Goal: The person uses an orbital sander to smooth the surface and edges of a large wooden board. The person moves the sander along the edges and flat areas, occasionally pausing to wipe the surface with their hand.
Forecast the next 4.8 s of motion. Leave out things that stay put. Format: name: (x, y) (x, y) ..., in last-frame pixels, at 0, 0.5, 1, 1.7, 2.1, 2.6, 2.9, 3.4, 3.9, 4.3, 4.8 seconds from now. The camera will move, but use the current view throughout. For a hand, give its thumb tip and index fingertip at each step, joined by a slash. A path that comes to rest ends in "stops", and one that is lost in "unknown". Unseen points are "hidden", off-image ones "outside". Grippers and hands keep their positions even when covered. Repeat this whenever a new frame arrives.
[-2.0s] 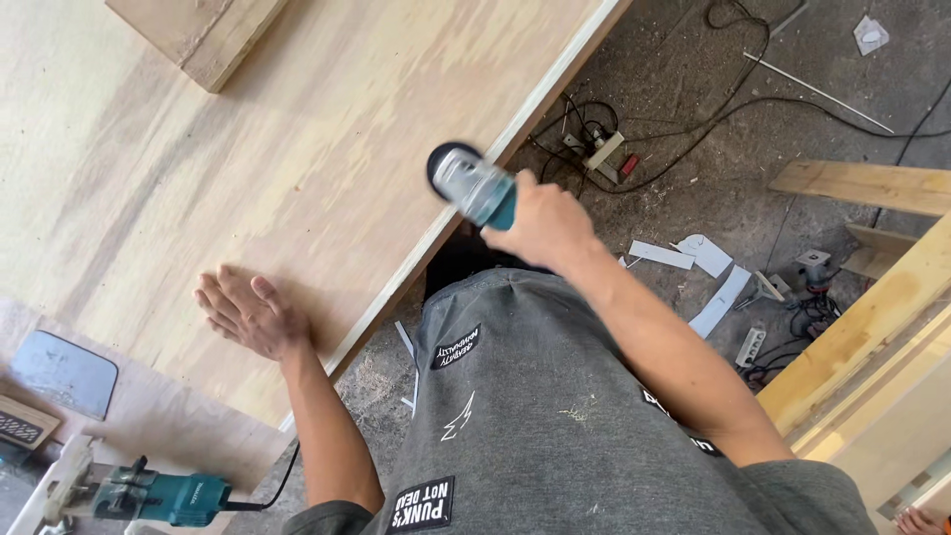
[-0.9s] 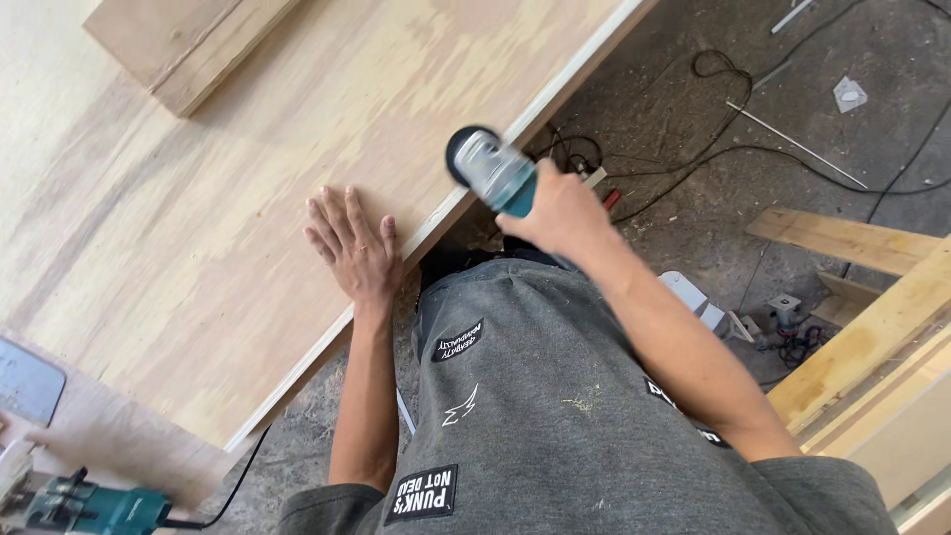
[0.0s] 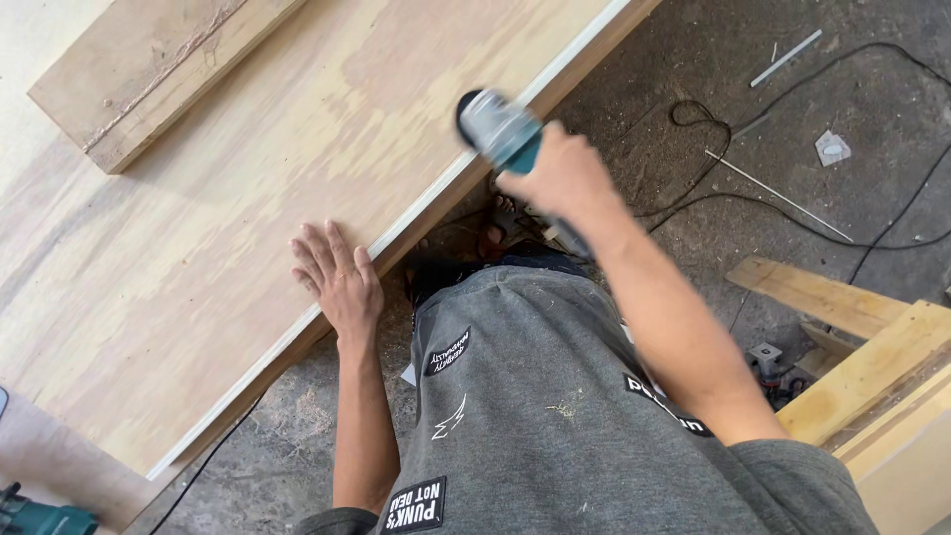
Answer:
teal and silver disc sander: (516, 149) (541, 129) (620, 22) (493, 190) (396, 263) (276, 368) (246, 399) (243, 431) (185, 471) (165, 492) (153, 500)
left hand: (359, 249)/(328, 223) (352, 243)/(323, 221) (352, 244)/(325, 219) (358, 253)/(331, 232) (317, 354)/(316, 347) (273, 433)/(282, 427) (288, 446)/(290, 438) (173, 475)/(163, 478) (162, 456)/(173, 455) (175, 505)/(191, 504) (257, 492)/(271, 485)
right hand: (489, 181)/(544, 160) (530, 171)/(564, 132) (589, 47)/(627, 43) (470, 217)/(517, 173) (376, 304)/(417, 244) (264, 407)/(277, 351) (249, 436)/(255, 394) (239, 466)/(241, 422) (179, 501)/(197, 457) (160, 526)/(182, 473) (149, 533)/(170, 482)

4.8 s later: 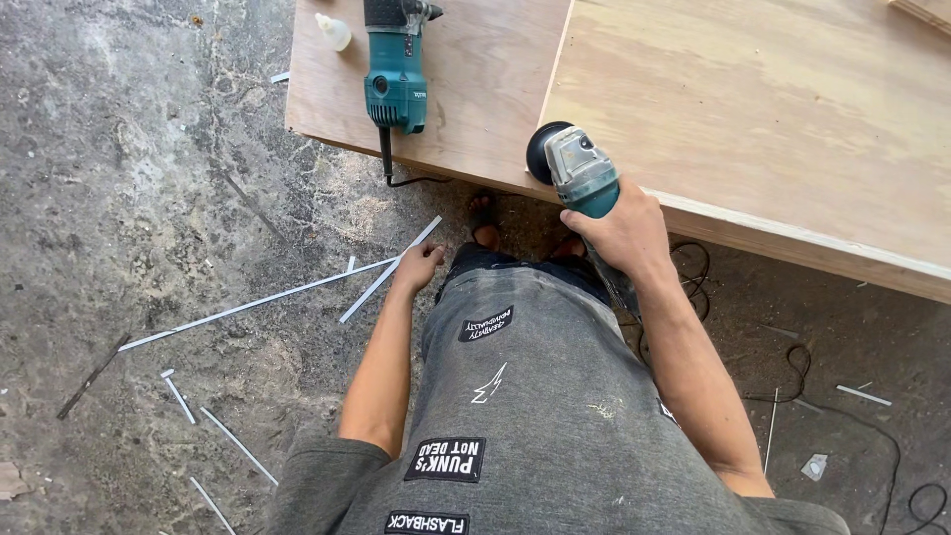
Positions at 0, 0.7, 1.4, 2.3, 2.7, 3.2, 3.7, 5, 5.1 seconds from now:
teal and silver disc sander: (593, 195) (622, 190) (614, 222) (672, 226) (675, 235) (680, 238) (706, 246) (740, 256) (754, 250)
left hand: (444, 249)/(444, 255) (446, 245)/(444, 246) (493, 215)/(494, 224) (524, 161)/(522, 155) (573, 135)/(579, 109) (610, 93)/(627, 71) (621, 89)/(627, 72) (635, 93)/(625, 77) (633, 93)/(624, 76)
right hand: (560, 212)/(603, 197) (587, 199)/(628, 193) (582, 230)/(630, 229) (639, 230)/(683, 236) (646, 246)/(687, 246) (652, 251)/(692, 252) (677, 256)/(716, 262) (715, 264)/(749, 270) (723, 262)/(753, 261)

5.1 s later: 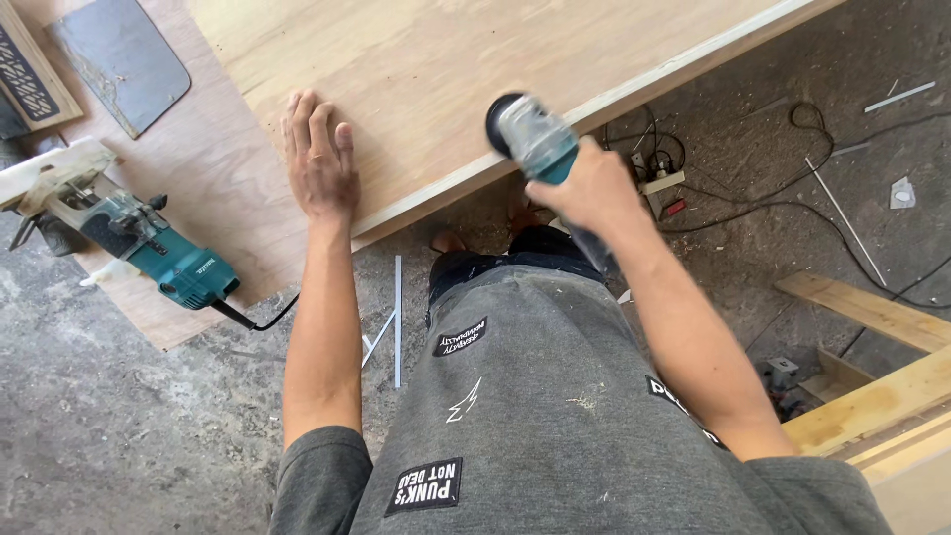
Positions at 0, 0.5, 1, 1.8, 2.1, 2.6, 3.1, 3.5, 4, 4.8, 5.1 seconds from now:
teal and silver disc sander: (553, 160) (579, 137) (631, 124) (712, 86) (655, 116) (709, 110) (740, 98) (732, 85) (808, 36) (821, 38) outside
left hand: (341, 125)/(334, 108) (376, 127)/(350, 104) (468, 94)/(431, 54) (453, 96)/(420, 57) (454, 100)/(420, 58) (462, 101)/(417, 53) (464, 99)/(420, 51) (465, 100)/(422, 54) (482, 72)/(430, 39) outside outside
right hand: (530, 196)/(566, 165) (535, 167)/(594, 148) (598, 153)/(648, 132) (679, 100)/(724, 92) (618, 141)/(663, 130) (684, 132)/(716, 122) (707, 121)/(736, 108) (686, 104)/(729, 100) (759, 51)/(802, 53) (805, 57)/(831, 53) outside

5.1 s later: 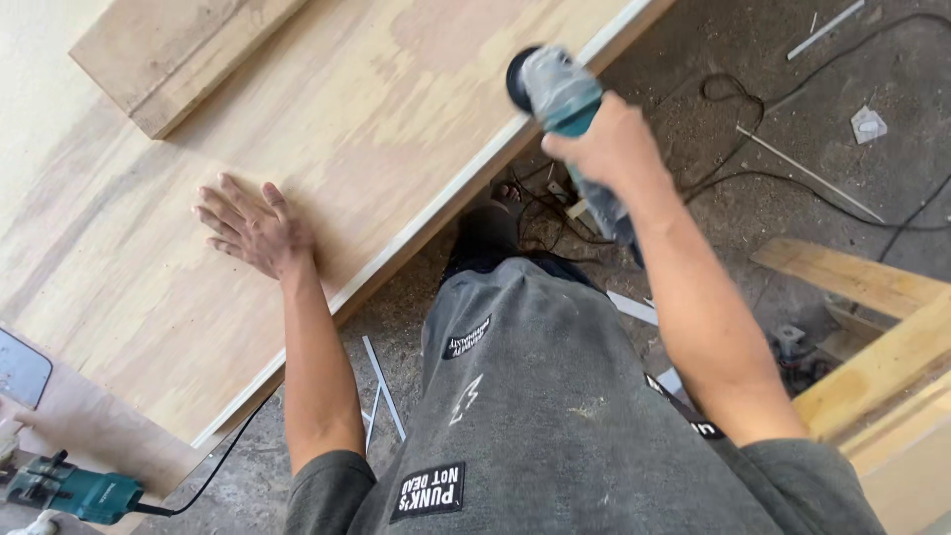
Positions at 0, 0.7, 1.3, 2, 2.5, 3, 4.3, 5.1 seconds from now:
teal and silver disc sander: (575, 114) (598, 84) (635, 50) (671, 10) outside (645, 49) outside outside
left hand: (264, 184)/(218, 178) (267, 182)/(223, 177) (323, 135)/(270, 123) (420, 69)/(368, 52) (425, 62)/(379, 48) (425, 65)/(379, 49) outside outside
right hand: (547, 152)/(574, 133) (552, 117)/(604, 98) (590, 82)/(645, 61) (649, 41)/(696, 15) (684, 5)/outside (623, 85)/(666, 63) outside outside

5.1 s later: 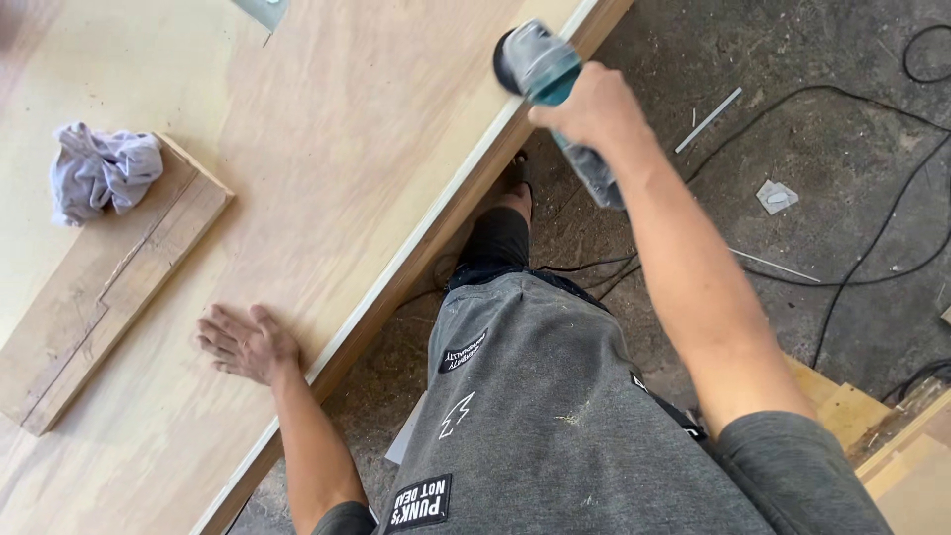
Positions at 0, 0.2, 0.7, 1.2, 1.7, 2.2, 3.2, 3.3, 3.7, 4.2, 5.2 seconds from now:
teal and silver disc sander: (557, 86) (561, 73) outside outside outside outside outside outside outside outside (679, 27)
left hand: (248, 305)/(203, 313) (242, 310)/(200, 316) (326, 169)/(274, 173) (406, 76)/(349, 59) outside outside outside outside outside (522, 180)/(469, 177) (491, 123)/(450, 80)
right hand: (533, 124)/(562, 106) (543, 112)/(567, 99) (611, 15)/outside outside outside outside outside outside outside outside (672, 38)/(662, 29)

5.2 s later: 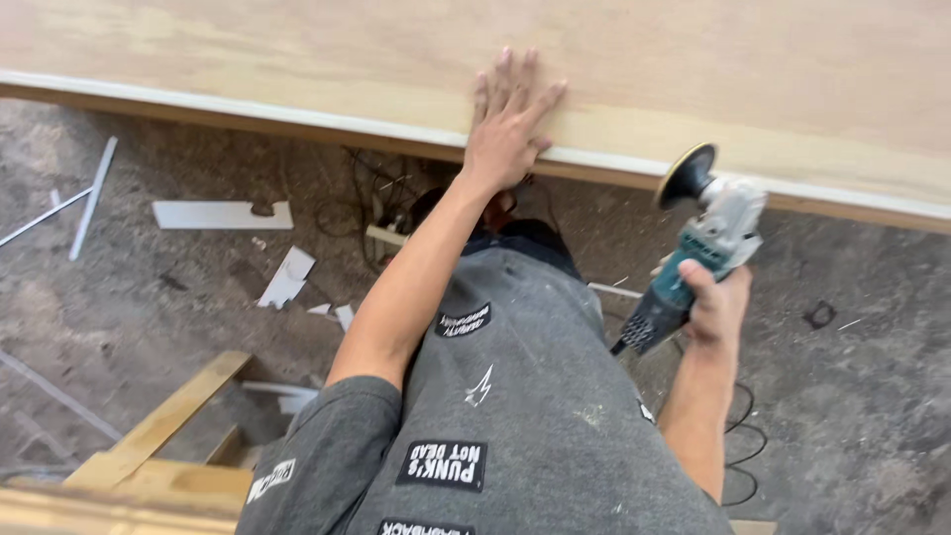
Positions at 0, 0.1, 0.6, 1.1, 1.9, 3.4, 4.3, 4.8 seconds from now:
teal and silver disc sander: (692, 263) (683, 261) (584, 249) (421, 208) (279, 150) (322, 141) (333, 161) (380, 160)
left hand: (544, 138)/(563, 77) (543, 130)/(559, 75) (387, 176)/(379, 125) (306, 167)/(300, 114) (155, 136)/(124, 80) (158, 15)/outside (151, 16)/outside (153, 44)/outside
right hand: (682, 265)/(685, 248) (673, 261)/(672, 247) (561, 245)/(573, 237) (381, 208)/(435, 206) (240, 165)/(306, 153) (279, 152)/(336, 151) (290, 175)/(343, 176) (335, 167)/(384, 175)

